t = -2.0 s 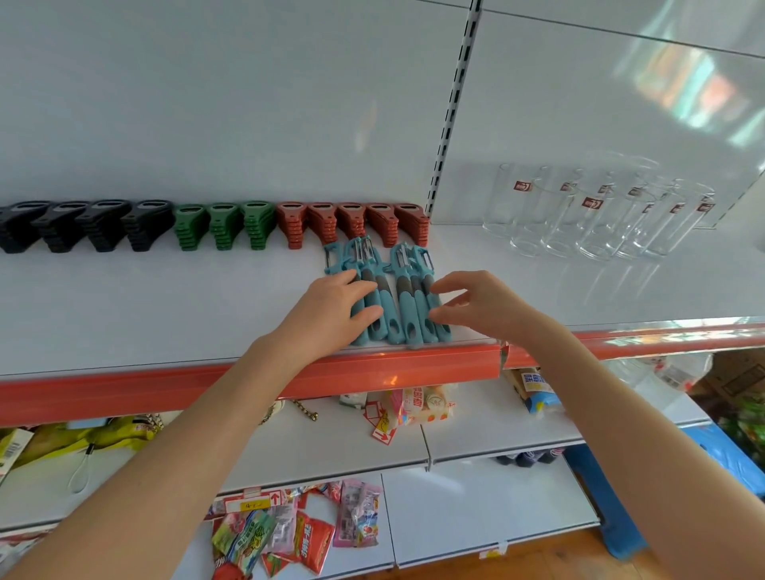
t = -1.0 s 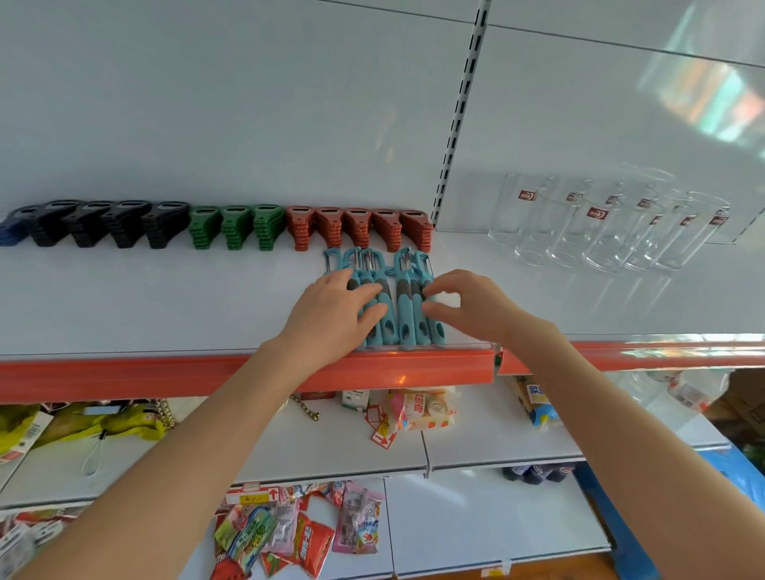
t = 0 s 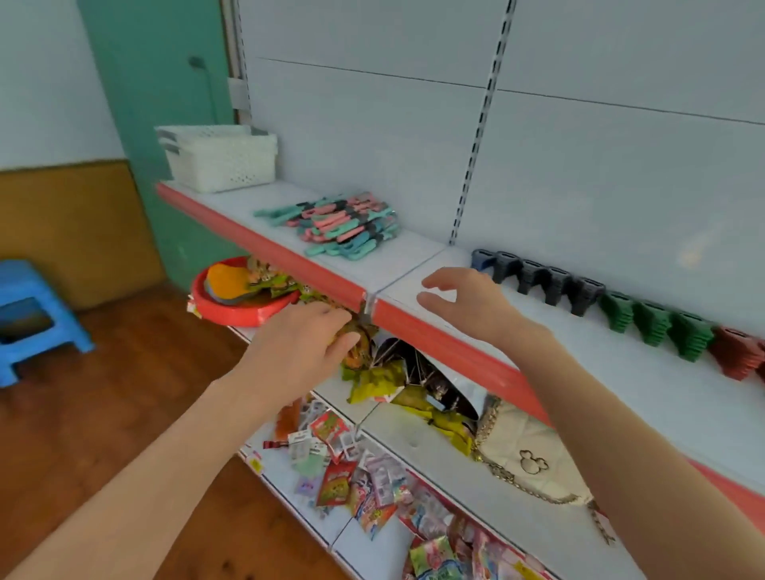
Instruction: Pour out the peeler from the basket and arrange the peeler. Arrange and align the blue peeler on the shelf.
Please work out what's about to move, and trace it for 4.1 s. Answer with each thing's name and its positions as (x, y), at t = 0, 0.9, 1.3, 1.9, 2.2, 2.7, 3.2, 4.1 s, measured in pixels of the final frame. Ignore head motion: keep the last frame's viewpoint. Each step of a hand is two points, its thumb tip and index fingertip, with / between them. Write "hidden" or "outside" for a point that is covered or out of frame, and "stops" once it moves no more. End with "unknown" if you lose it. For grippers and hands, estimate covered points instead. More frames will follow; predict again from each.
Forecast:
bunch of blue peelers: hidden hidden hidden (303, 194) (304, 182) (337, 200) (330, 200) (291, 173)
bunch of blue peelers: hidden hidden (364, 241) (371, 251) (367, 236) (377, 213) (356, 197) (326, 204)
pink peeler: hidden hidden hidden hidden hidden hidden (326, 195) (280, 200)
left hand: (361, 330)/(349, 320) (268, 216)/(268, 218) (299, 199)/(294, 206) (303, 207)/(289, 198) (297, 195)/(291, 196) (328, 204)/(328, 207) (328, 213)/(322, 212) (285, 193)/(286, 185)
right hand: (418, 290)/(418, 278) (346, 209)/(351, 217) (370, 222)/(370, 226) (369, 239)/(380, 246) (368, 230)/(367, 235) (373, 217)/(371, 225) (352, 202)/(350, 208) (320, 198)/(322, 206)

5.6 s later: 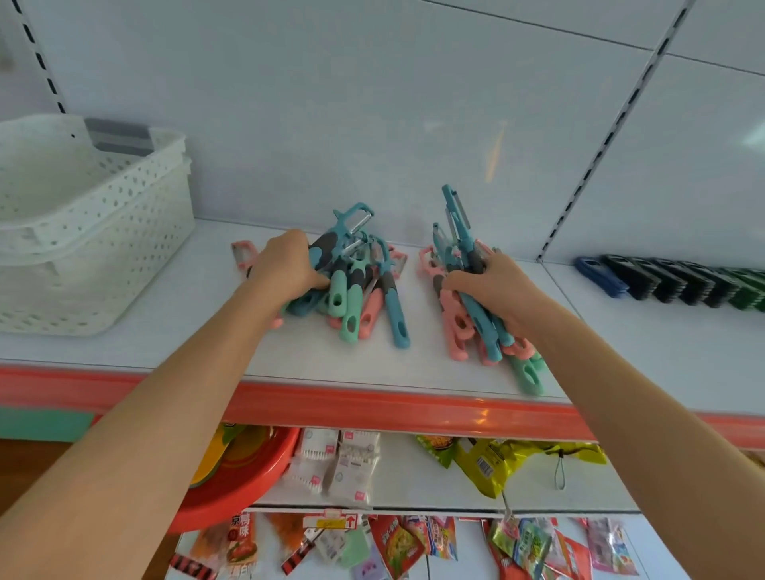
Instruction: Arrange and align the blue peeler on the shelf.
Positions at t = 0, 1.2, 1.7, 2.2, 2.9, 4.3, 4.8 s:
bunch of blue peelers: (325, 251) (337, 232) (408, 245) (560, 246) (744, 302) outside outside
bunch of blue peelers: (476, 277) (507, 276) (567, 271) (615, 266) outside outside outside
left hand: (332, 278)/(308, 260) (352, 258)/(343, 238) (418, 269)/(422, 259) (558, 230)/(573, 258) (737, 327)/(732, 278) outside outside
right hand: (446, 280)/(458, 285) (485, 281)/(488, 288) (547, 288)/(542, 281) (578, 263)/(577, 255) (740, 318)/(743, 301) outside outside

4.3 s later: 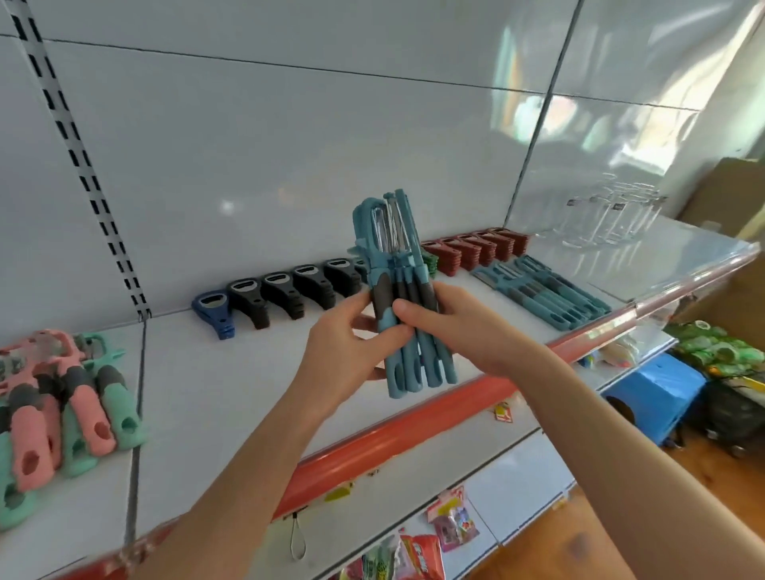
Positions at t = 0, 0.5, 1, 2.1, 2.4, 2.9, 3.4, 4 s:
row of blue peelers: (544, 293) (544, 293) (544, 293) (544, 293) (544, 293) (594, 295) (589, 293) (588, 291)
bunch of blue peelers: (400, 293) (592, 268) (567, 277) (550, 290) (555, 289) (572, 285) stops
bunch of blue peelers: (416, 293) (609, 268) (579, 274) (564, 285) (567, 284) (585, 280) stops
left hand: (410, 325)/(402, 286) (606, 289)/(596, 282) (575, 277)/(570, 284) (538, 274)/(516, 274) (567, 277)/(545, 274) (599, 305)/(560, 277) (603, 309)/(562, 277) (596, 305)/(559, 276)
right hand: (390, 302)/(383, 302) (588, 272)/(582, 278) (558, 270)/(558, 280) (570, 261)/(571, 277) (566, 261)/(573, 271) (608, 305)/(564, 273) (596, 310)/(564, 279) (600, 308)/(566, 281)

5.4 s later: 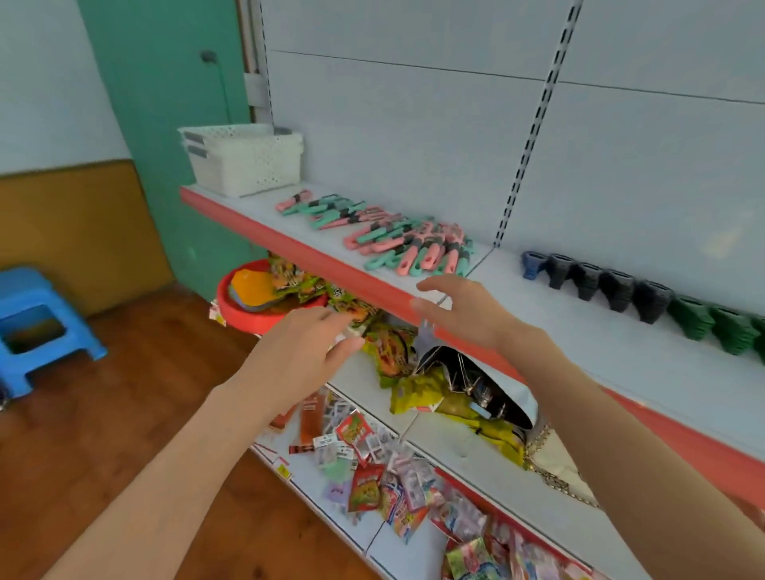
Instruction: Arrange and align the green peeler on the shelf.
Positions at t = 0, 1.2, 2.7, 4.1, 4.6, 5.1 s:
bunch of mint green peelers: (325, 209) (313, 186) (327, 188) (443, 201) (604, 267) (641, 270)
bunch of mint green peelers: (388, 232) (375, 216) (399, 202) (512, 220) (641, 283) (677, 285)
left hand: (368, 337)/(355, 312) (338, 208)/(320, 204) (332, 204)/(325, 200) (463, 226)/(466, 211) (605, 307)/(604, 282) (640, 316)/(642, 285)
right hand: (408, 298)/(412, 281) (381, 227)/(388, 222) (410, 208)/(400, 213) (518, 222)/(510, 224) (618, 294)/(614, 273) (643, 297)/(647, 287)

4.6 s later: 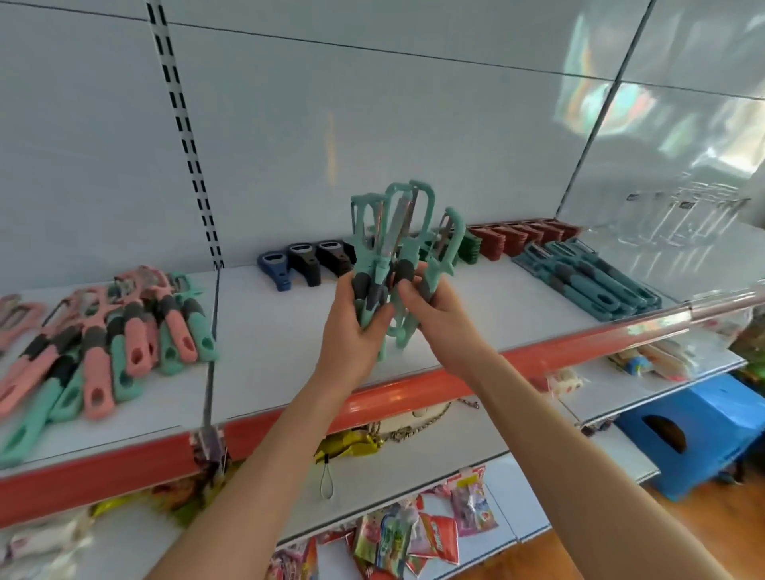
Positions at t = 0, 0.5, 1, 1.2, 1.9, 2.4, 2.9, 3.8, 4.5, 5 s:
bunch of mint green peelers: (382, 269) (403, 258) (454, 280) (471, 283) (473, 293) (468, 300) (471, 307) (475, 305) (474, 305) (473, 289)
bunch of mint green peelers: (418, 269) (435, 256) (482, 273) (500, 275) (500, 289) (504, 288) (506, 298) stops
left hand: (393, 301)/(379, 277) (421, 291)/(406, 261) (488, 296)/(491, 280) (512, 299)/(507, 287) (505, 298)/(512, 299) (493, 288)/(485, 297) (501, 311)/(481, 293) (503, 304)/(502, 288) (507, 306)/(502, 289) (486, 305)/(460, 297)
right hand: (397, 282)/(385, 265) (413, 273)/(412, 263) (470, 272)/(463, 270) (495, 278)/(484, 276) (500, 290)/(500, 298) (519, 280)/(515, 293) (526, 292)/(529, 294) (519, 300)/(506, 288) (520, 302)/(507, 293) (491, 270)/(476, 261)

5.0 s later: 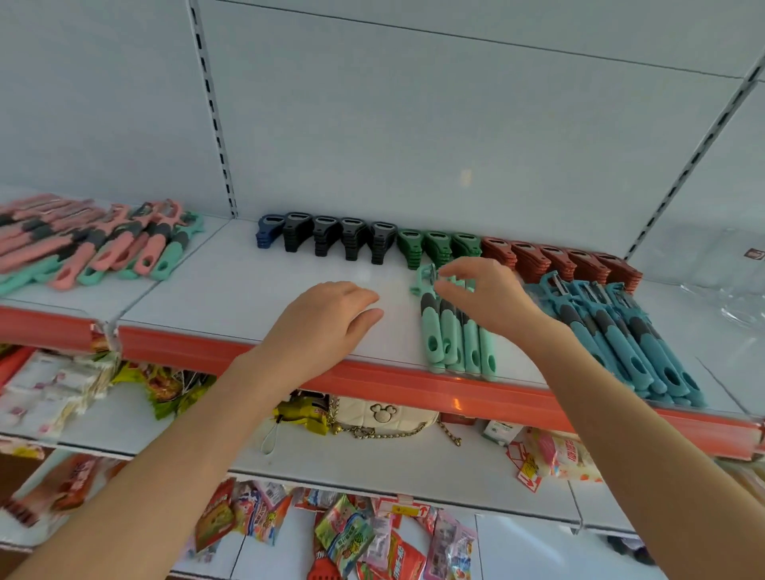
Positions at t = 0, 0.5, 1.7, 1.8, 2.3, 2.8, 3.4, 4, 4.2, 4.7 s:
small bunch of mint green peelers: (42, 270) (42, 270) (48, 258) (50, 257) (48, 241) (15, 213) (108, 220) (86, 229) (62, 216) (61, 231)
small bunch of mint green peelers: (176, 248) (176, 248) (170, 246) (173, 244) (166, 202) (146, 231) (189, 211) (186, 216) (173, 212) (150, 208)
left hand: (385, 305)/(380, 292) (71, 316)/(89, 324) (70, 252)/(69, 249) (75, 255)/(75, 248) (67, 253)/(43, 249) (34, 229)/(20, 233) (117, 239)/(107, 231) (80, 236)/(68, 234) (61, 230)/(34, 233) (62, 239)/(35, 239)
right hand: (434, 276)/(434, 265) (172, 264)/(184, 254) (168, 243)/(172, 242) (166, 246)/(174, 244) (163, 218)/(166, 226) (148, 244)/(145, 246) (190, 228)/(189, 230) (189, 230)/(184, 236) (172, 225)/(172, 231) (157, 224)/(146, 227)

